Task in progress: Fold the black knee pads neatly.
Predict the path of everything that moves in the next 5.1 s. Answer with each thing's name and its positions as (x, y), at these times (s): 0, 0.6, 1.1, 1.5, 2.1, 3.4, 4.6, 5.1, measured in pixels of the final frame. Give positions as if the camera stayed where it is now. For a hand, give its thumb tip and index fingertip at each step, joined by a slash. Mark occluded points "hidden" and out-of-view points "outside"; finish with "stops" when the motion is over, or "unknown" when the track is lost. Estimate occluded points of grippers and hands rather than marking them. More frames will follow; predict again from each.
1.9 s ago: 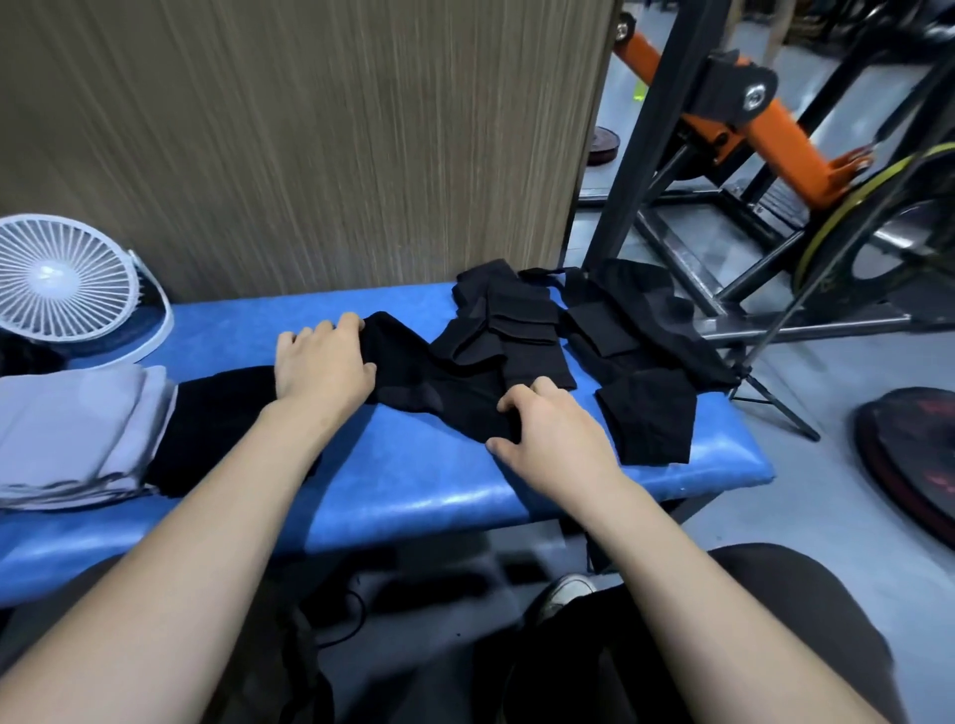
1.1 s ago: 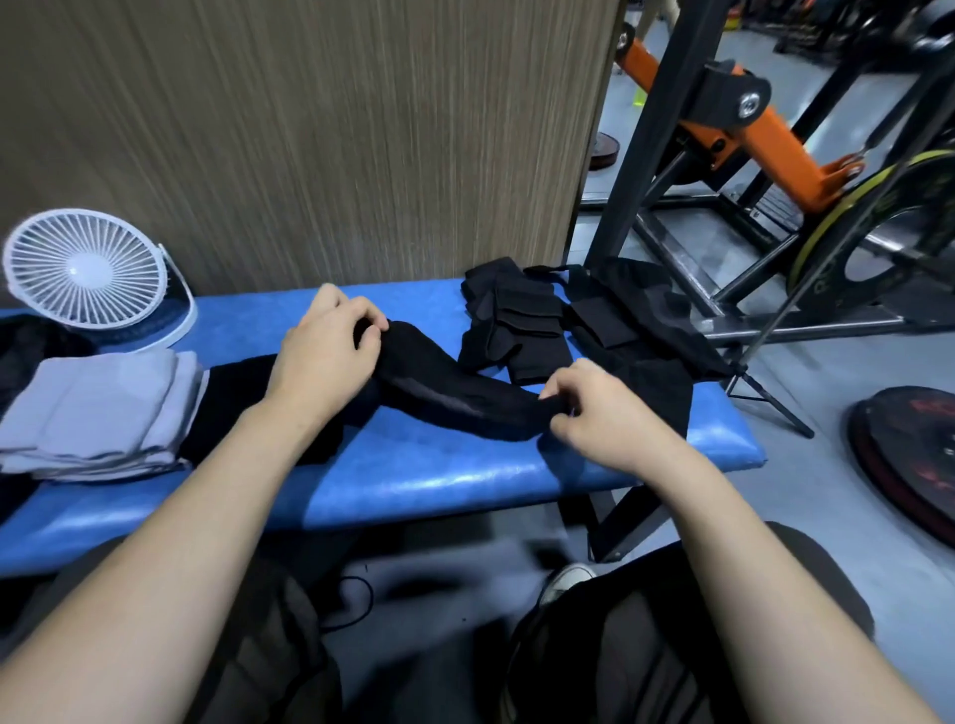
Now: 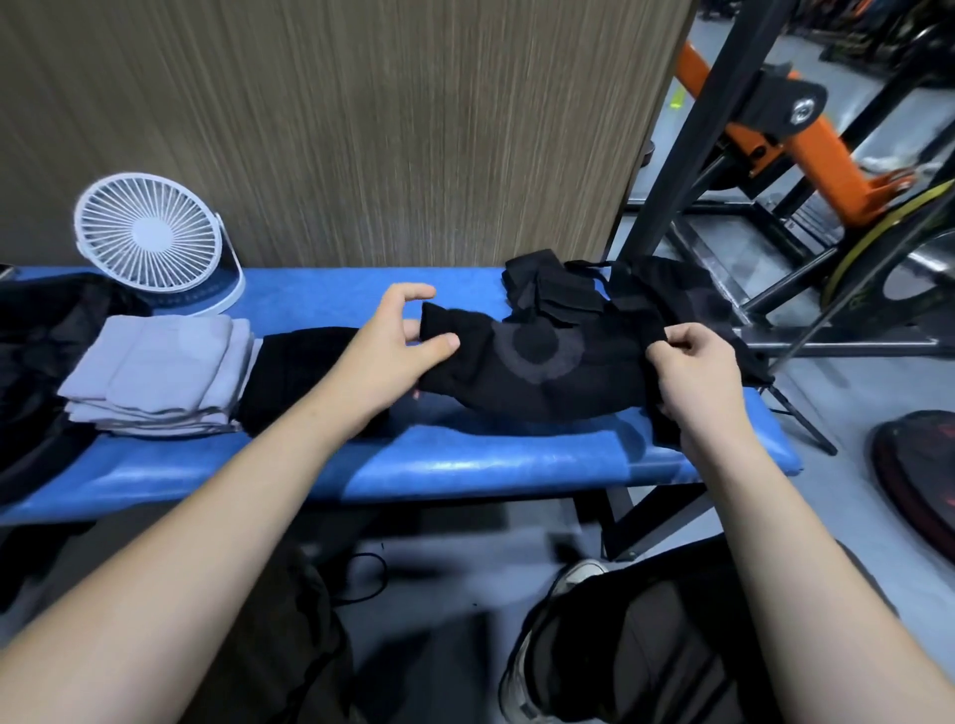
black knee pad with grey ring: (537, 363) (529, 416) (479, 436) (474, 425) (484, 399) (345, 365) (340, 380) (298, 368)
left hand: (458, 336)/(439, 296) (459, 412)/(467, 379) (445, 406)/(461, 371) (440, 393)/(466, 385) (435, 385)/(455, 343) (274, 375)/(268, 334) (293, 372)/(325, 338) (381, 359)/(408, 330)
right hand: (654, 348)/(648, 347) (603, 355)/(601, 350) (476, 390)/(482, 373) (441, 416)/(449, 395) (502, 368)/(501, 367) (367, 363)/(363, 346) (382, 372)/(380, 355) (443, 367)/(440, 353)

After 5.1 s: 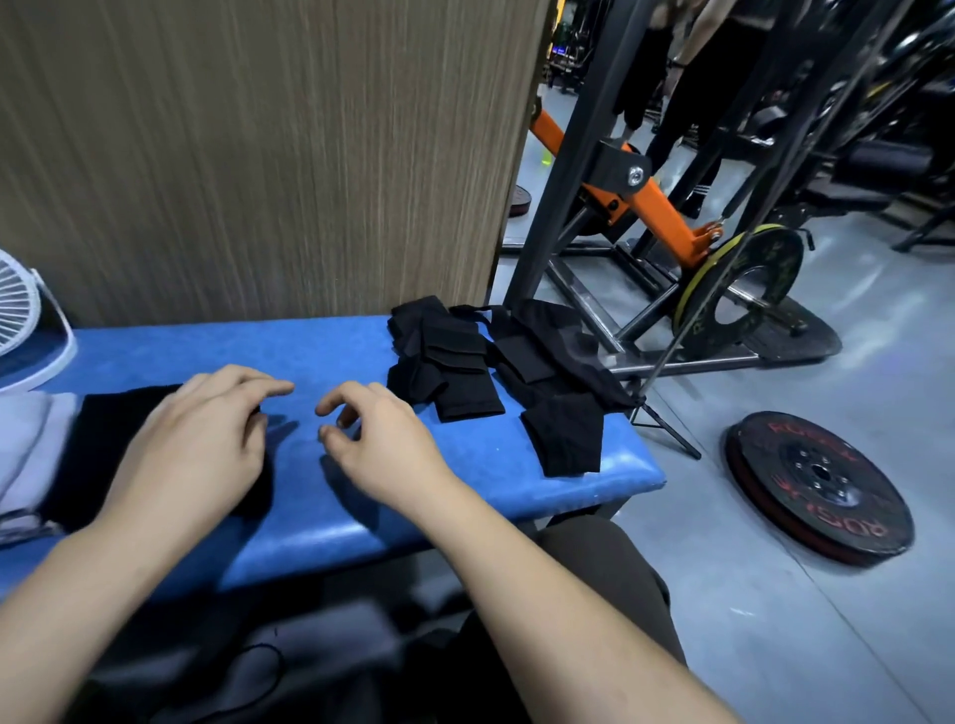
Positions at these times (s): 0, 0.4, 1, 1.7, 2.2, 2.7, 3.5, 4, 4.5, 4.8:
black knee pad with grey ring: (575, 349) (575, 349) (575, 349) (582, 350) (626, 313) (542, 361) (410, 423) (415, 425) (406, 454) (368, 475)
left hand: (250, 425)/(281, 390) (333, 403)/(361, 372) (514, 379)/(540, 357) (540, 332)/(561, 319) (568, 255)/(570, 262) (494, 343)/(475, 327) (299, 409)/(290, 391) (315, 441)/(325, 435) (352, 469)/(355, 436) (347, 475)/(353, 421)
right hand: (321, 426)/(318, 412) (386, 419)/(382, 405) (561, 395)/(557, 380) (614, 403)/(608, 384) (673, 348)/(667, 337) (657, 336)/(649, 323) (511, 374)/(504, 380) (513, 405)/(501, 389) (451, 406)/(441, 387) (367, 444)/(352, 401)

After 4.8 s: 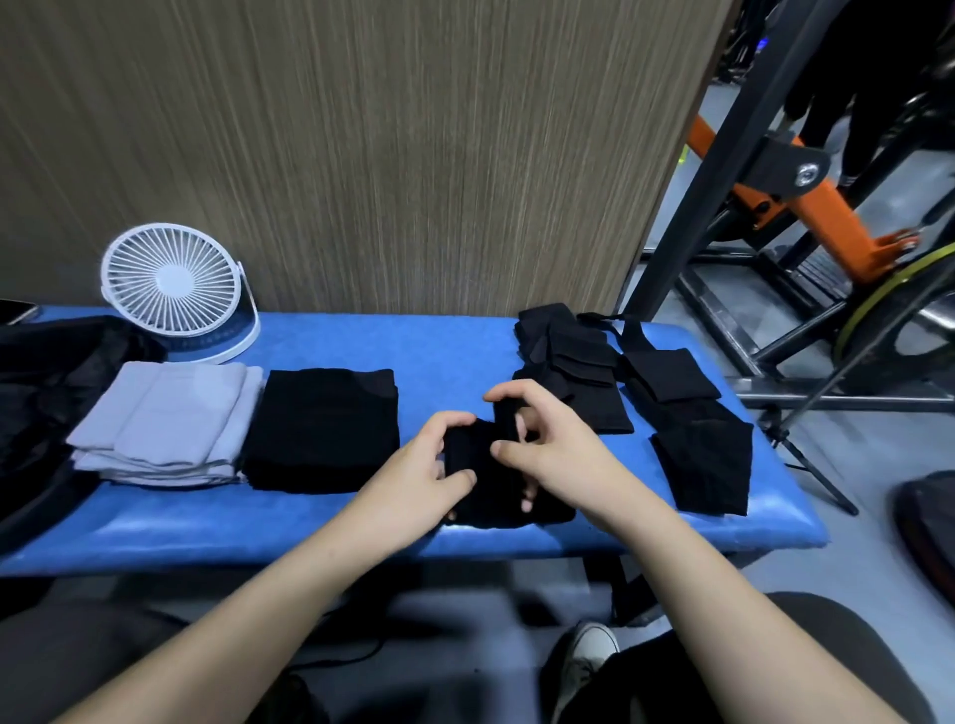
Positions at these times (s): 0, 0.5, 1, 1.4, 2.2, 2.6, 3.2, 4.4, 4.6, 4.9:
black knee pad with grey ring: (495, 478) (486, 483) (471, 451) (402, 403) (321, 419) (326, 421) (344, 420) (322, 420) stops
left hand: (475, 474)/(484, 422) (488, 470)/(478, 403) (411, 438)/(463, 423) (355, 397)/(370, 379) (274, 427)/(277, 388) (282, 437)/(295, 407) (306, 420)/(316, 394) (503, 392)/(509, 370) (566, 408)/(577, 390) (640, 434)/(651, 417)
right hand: (497, 447)/(487, 403) (500, 447)/(485, 414) (511, 431)/(510, 435) (449, 381)/(462, 356) (367, 410)/(361, 374) (366, 420)/(371, 394) (384, 412)/(387, 390) (546, 411)/(544, 396) (637, 430)/(637, 422) (722, 451)/(723, 435)

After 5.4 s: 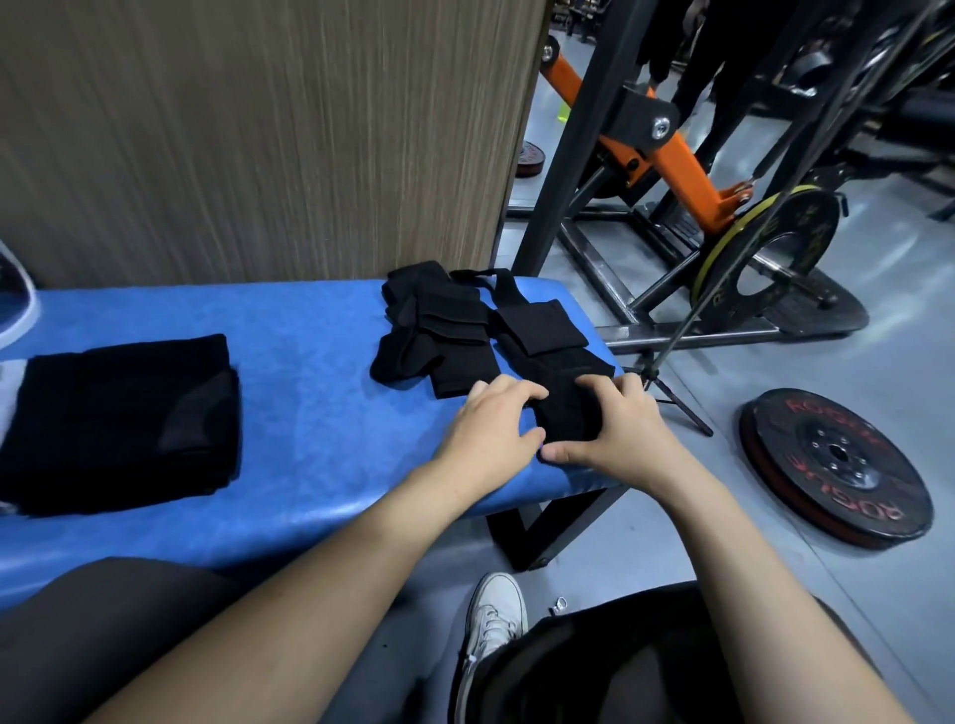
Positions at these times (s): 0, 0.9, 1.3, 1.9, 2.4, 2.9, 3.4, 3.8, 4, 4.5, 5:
black knee pad with grey ring: (569, 396) (588, 390) (549, 361) (433, 392) (418, 443) (416, 447) (352, 467) (337, 471) (348, 461) (280, 397) (128, 410)
left hand: (539, 425)/(544, 387) (516, 426)/(520, 382) (424, 388)/(448, 356) (287, 404)/(334, 379) (279, 489)/(329, 437) (318, 464)/(328, 456) (314, 474)/(318, 433) (290, 438)/(301, 409) (295, 463)/(275, 363) (204, 401)/(232, 371) (59, 413)/(68, 379)
right hand: (538, 450)/(577, 378) (635, 386)/(614, 364) (609, 355)/(620, 327) (526, 391)/(517, 379) (507, 407)/(492, 381) (521, 390)/(501, 395) (351, 422)/(332, 412) (316, 431)/(310, 400) (372, 427)/(357, 415) (325, 400)/(316, 374) (174, 400)/(166, 361)

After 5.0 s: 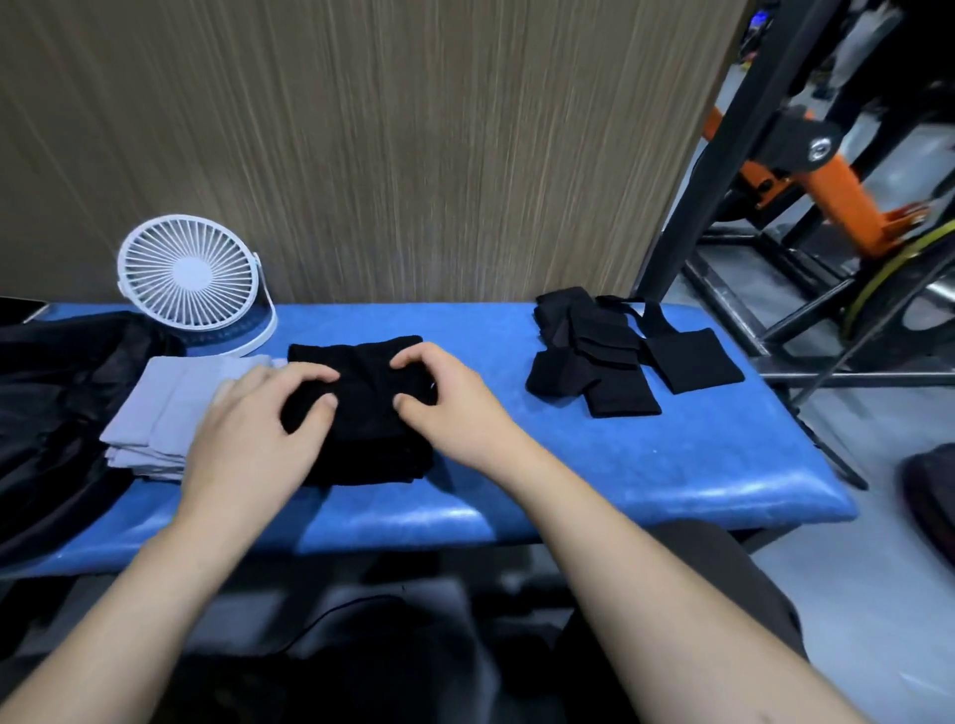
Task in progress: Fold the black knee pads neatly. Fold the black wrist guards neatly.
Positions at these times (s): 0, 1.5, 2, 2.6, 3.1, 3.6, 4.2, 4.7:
black wrist guard with strap: (612, 388) (598, 370) (599, 391) (622, 424) (643, 430) (595, 443) (588, 432) (546, 452)
left hand: (329, 401)/(334, 375) (569, 370)/(544, 362) (510, 392)/(513, 362) (511, 411)/(516, 400) (525, 419)/(522, 406) (513, 423)/(517, 410) (520, 426)/(520, 407) (523, 419)/(502, 382)
right hand: (399, 398)/(393, 366) (586, 391)/(600, 370) (587, 413)/(616, 373) (623, 433)/(670, 437) (653, 417)/(675, 413) (600, 434)/(629, 408) (588, 403)/(595, 378) (576, 441)/(568, 415)

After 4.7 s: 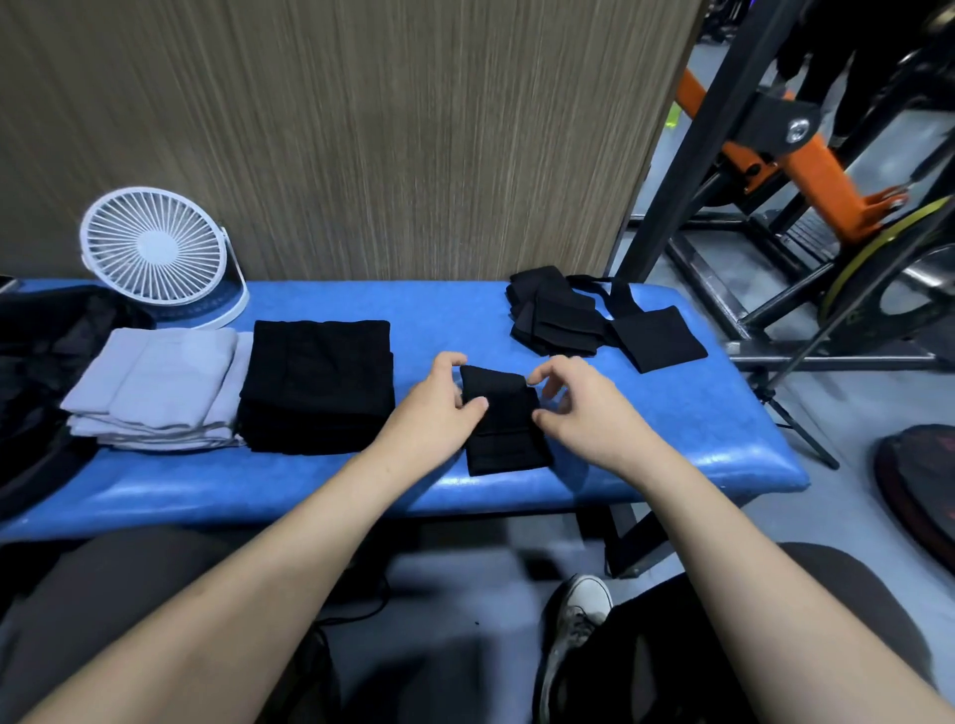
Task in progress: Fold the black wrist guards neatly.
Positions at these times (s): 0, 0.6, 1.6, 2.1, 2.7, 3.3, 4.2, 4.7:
black wrist guard with strap: (503, 421) (470, 409) (453, 410) stops
black wrist guard with strap: (658, 339) (658, 339) (655, 334) (639, 340) (626, 341) (624, 427) (580, 451) (569, 431)
black wrist guard with strap: (569, 321) (569, 321) (569, 321) (569, 321) (569, 321) (569, 321) (587, 341) (618, 350)
left hand: (485, 391)/(466, 356) (475, 425)/(473, 394) (571, 390)/(571, 375) (594, 393)/(604, 365) (590, 407)/(603, 384) (639, 437)/(605, 403) (594, 470)/(584, 407) (580, 444)/(577, 381)
right hand: (537, 413)/(530, 387) (476, 421)/(472, 383) (650, 359)/(680, 348) (652, 359)/(675, 316) (633, 368)/(636, 321) (643, 400)/(630, 383) (595, 380)/(588, 364) (624, 356)/(638, 328)

